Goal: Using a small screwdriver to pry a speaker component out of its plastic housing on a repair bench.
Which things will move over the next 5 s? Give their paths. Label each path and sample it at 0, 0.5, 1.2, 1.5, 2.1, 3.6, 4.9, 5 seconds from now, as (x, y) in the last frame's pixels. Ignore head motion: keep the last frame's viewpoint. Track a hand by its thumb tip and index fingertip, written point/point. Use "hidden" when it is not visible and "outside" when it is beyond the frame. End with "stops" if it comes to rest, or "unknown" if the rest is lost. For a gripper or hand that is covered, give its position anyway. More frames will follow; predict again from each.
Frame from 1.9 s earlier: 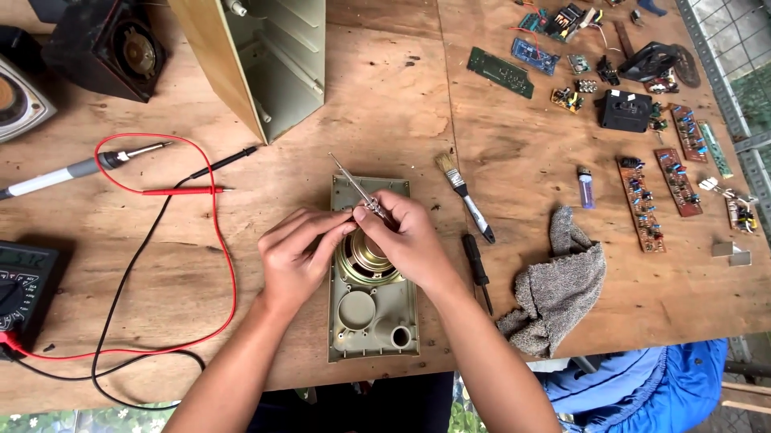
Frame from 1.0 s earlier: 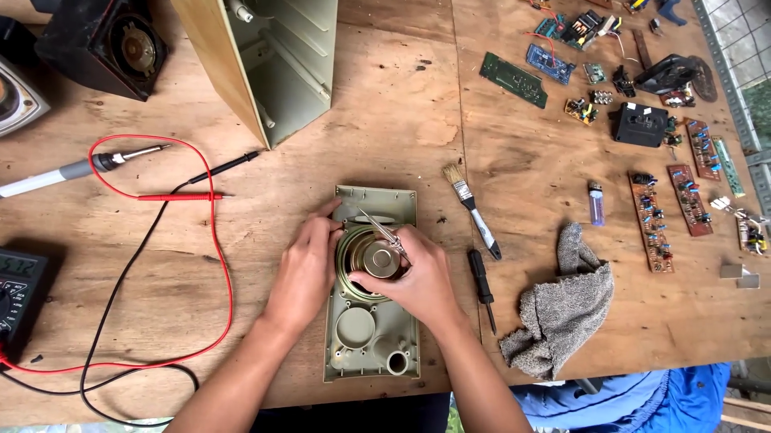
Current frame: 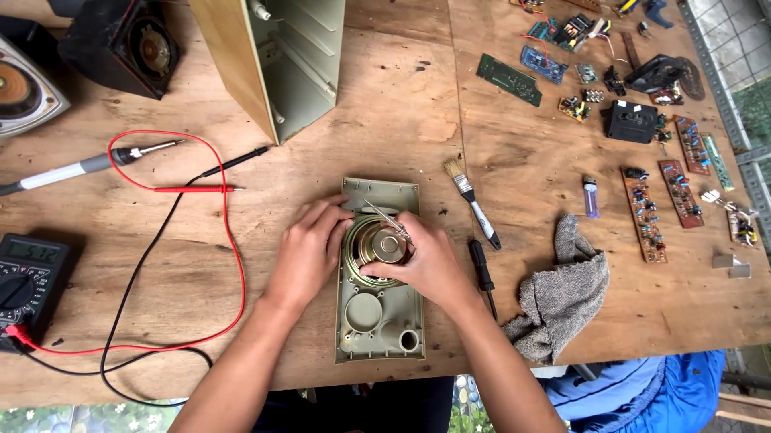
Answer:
small clear-handled screwdriver: (396, 226) (394, 224) (390, 222) (392, 224) (411, 197) hidden (428, 217) (428, 218)
grey plastic panel with brass speaker driver: (381, 272) (380, 273) (382, 273) (381, 274) (377, 274) (390, 279) stops
left hand: (350, 221)/(351, 222) (354, 221)/(361, 221) (344, 220)/(351, 230) (347, 227)/(357, 236) (346, 226)/(357, 224) (356, 235)/(365, 227) (358, 231)/(373, 231) (356, 232)/(374, 230)
right hand: (361, 273)/(389, 236) (361, 274)/(391, 237) (365, 275)/(388, 235) (365, 276)/(386, 233) (407, 214)/(408, 200) (389, 204)/(369, 207) (447, 224)/(452, 222) (448, 223)/(455, 223)

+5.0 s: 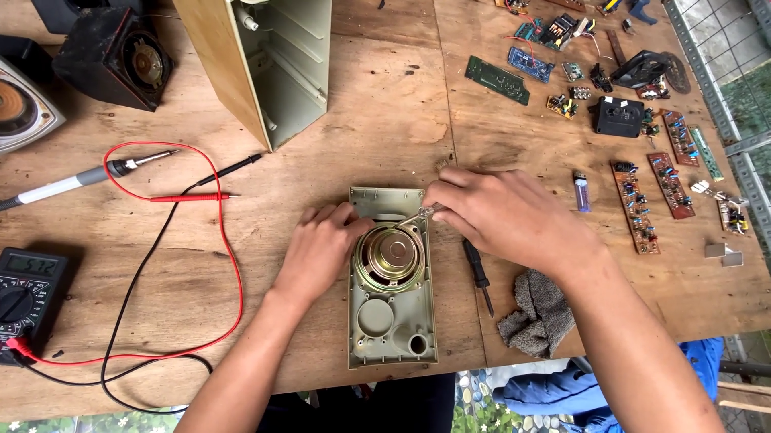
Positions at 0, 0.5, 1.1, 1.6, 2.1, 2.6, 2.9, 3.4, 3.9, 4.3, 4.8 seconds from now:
small clear-handled screwdriver: (420, 215) (431, 213) (430, 193) (381, 195) (380, 190) (380, 192) (378, 191) (384, 195) (383, 198) (397, 196) (399, 218)
left hand: (352, 233)/(370, 231) (362, 226)/(364, 225) (362, 224)/(366, 224) (363, 226)/(366, 226) (364, 222)/(368, 225) (355, 232)/(363, 236) (358, 234)/(366, 232) (356, 245)/(361, 232) (362, 236)/(365, 237) (364, 236)/(367, 235) (357, 237)/(365, 233)
right hand: (440, 220)/(447, 219) (448, 220)/(455, 215) (434, 210)/(427, 195) (397, 214)/(386, 200) (396, 209)/(383, 198) (395, 210)/(382, 198) (396, 209)/(385, 195) (393, 213)/(385, 203) (394, 214)/(384, 203) (406, 211)/(409, 196) (409, 222)/(403, 210)

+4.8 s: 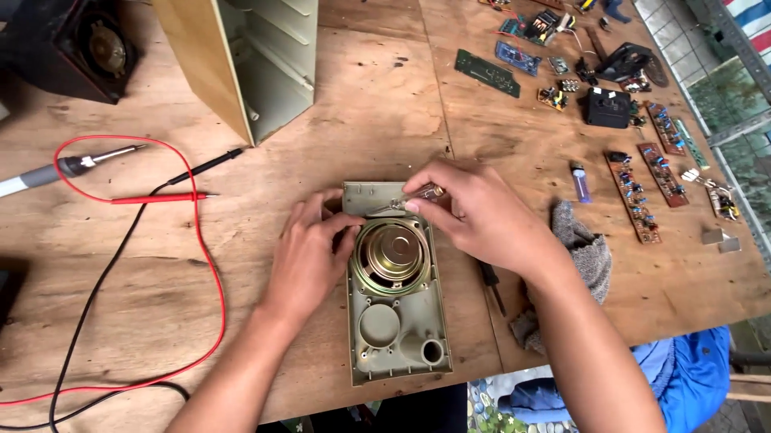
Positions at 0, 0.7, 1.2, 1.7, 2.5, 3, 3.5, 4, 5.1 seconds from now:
small clear-handled screwdriver: (404, 202) (396, 202) (393, 199) (389, 203) (376, 220) (386, 208) (384, 213) (389, 206) (383, 209)
right hand: (415, 207)/(408, 194) (405, 209)/(403, 201) (405, 202)/(401, 198) (397, 201)/(392, 201) (386, 214)/(384, 202) (395, 212)/(391, 192) (395, 217)/(389, 196) (404, 211)/(396, 193) (390, 203)/(401, 189)

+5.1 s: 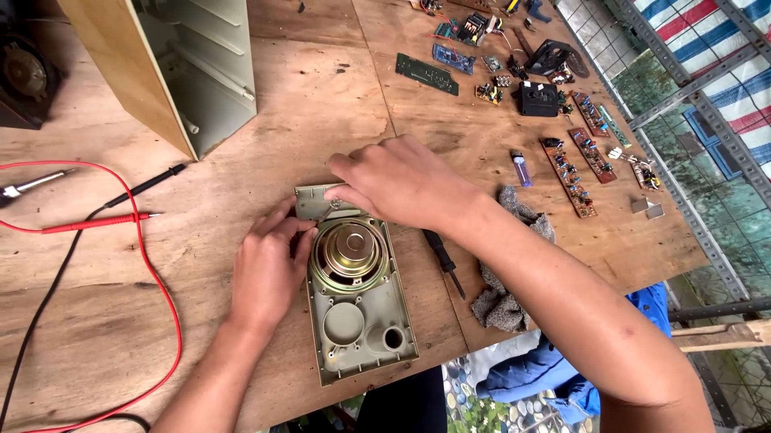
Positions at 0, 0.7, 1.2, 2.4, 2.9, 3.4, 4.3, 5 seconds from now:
small clear-handled screwdriver: (333, 206) (333, 199) (329, 194) (335, 201) (326, 208) (320, 212) (321, 214) (307, 219)
left hand: (312, 234)/(313, 228) (308, 233)/(312, 228) (307, 232)/(311, 228) (306, 234)/(312, 227) (304, 239)/(301, 220) (303, 241)/(297, 208) (303, 244)/(303, 213) (304, 245)/(305, 216)
right hand: (339, 199)/(349, 185) (348, 203)/(343, 188) (339, 197)/(337, 185) (352, 204)/(350, 190) (342, 211)/(340, 201) (329, 211)/(346, 210) (332, 206)/(341, 195) (326, 202)/(318, 199)

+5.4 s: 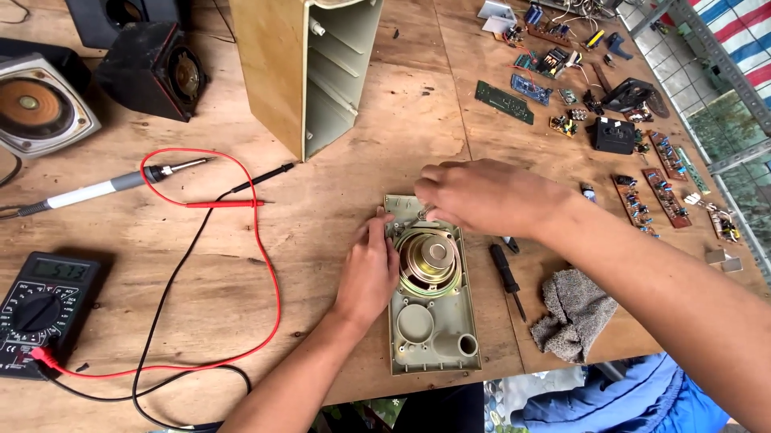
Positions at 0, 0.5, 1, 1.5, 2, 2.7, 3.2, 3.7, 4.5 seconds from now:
small clear-handled screwdriver: (422, 214) (420, 207) (419, 210) (423, 210) (417, 212) (411, 215) (408, 217) (409, 221) (407, 223)
right hand: (438, 221)/(434, 203) (426, 215)/(430, 203) (425, 210)/(430, 203) (430, 212)/(435, 208) (419, 210)/(434, 209) (429, 228)/(418, 216) (410, 210)/(416, 202) (411, 219)/(424, 210) (414, 223)/(421, 208)

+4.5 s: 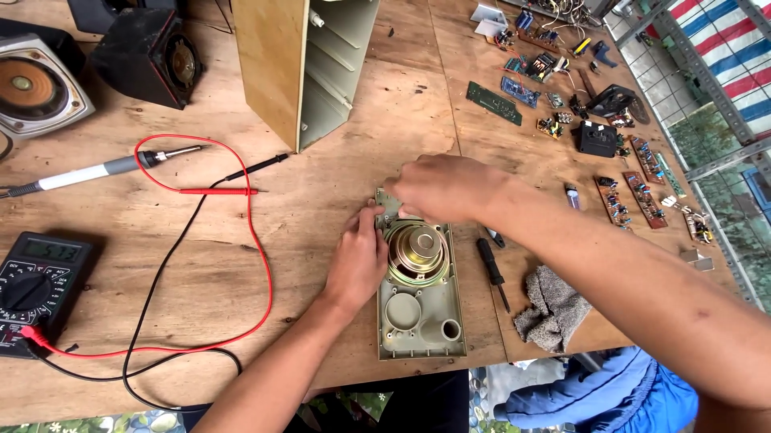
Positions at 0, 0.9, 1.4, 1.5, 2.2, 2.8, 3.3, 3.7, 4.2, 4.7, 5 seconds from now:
right hand: (406, 214)/(413, 200) (409, 207)/(434, 204) (404, 212)/(411, 200) (403, 203)/(409, 193) (396, 213)/(409, 195) (402, 217)/(404, 194) (406, 223)/(414, 209) (391, 222)/(399, 192) (404, 218)/(400, 202) (419, 212)/(402, 212) (421, 208)/(406, 202)

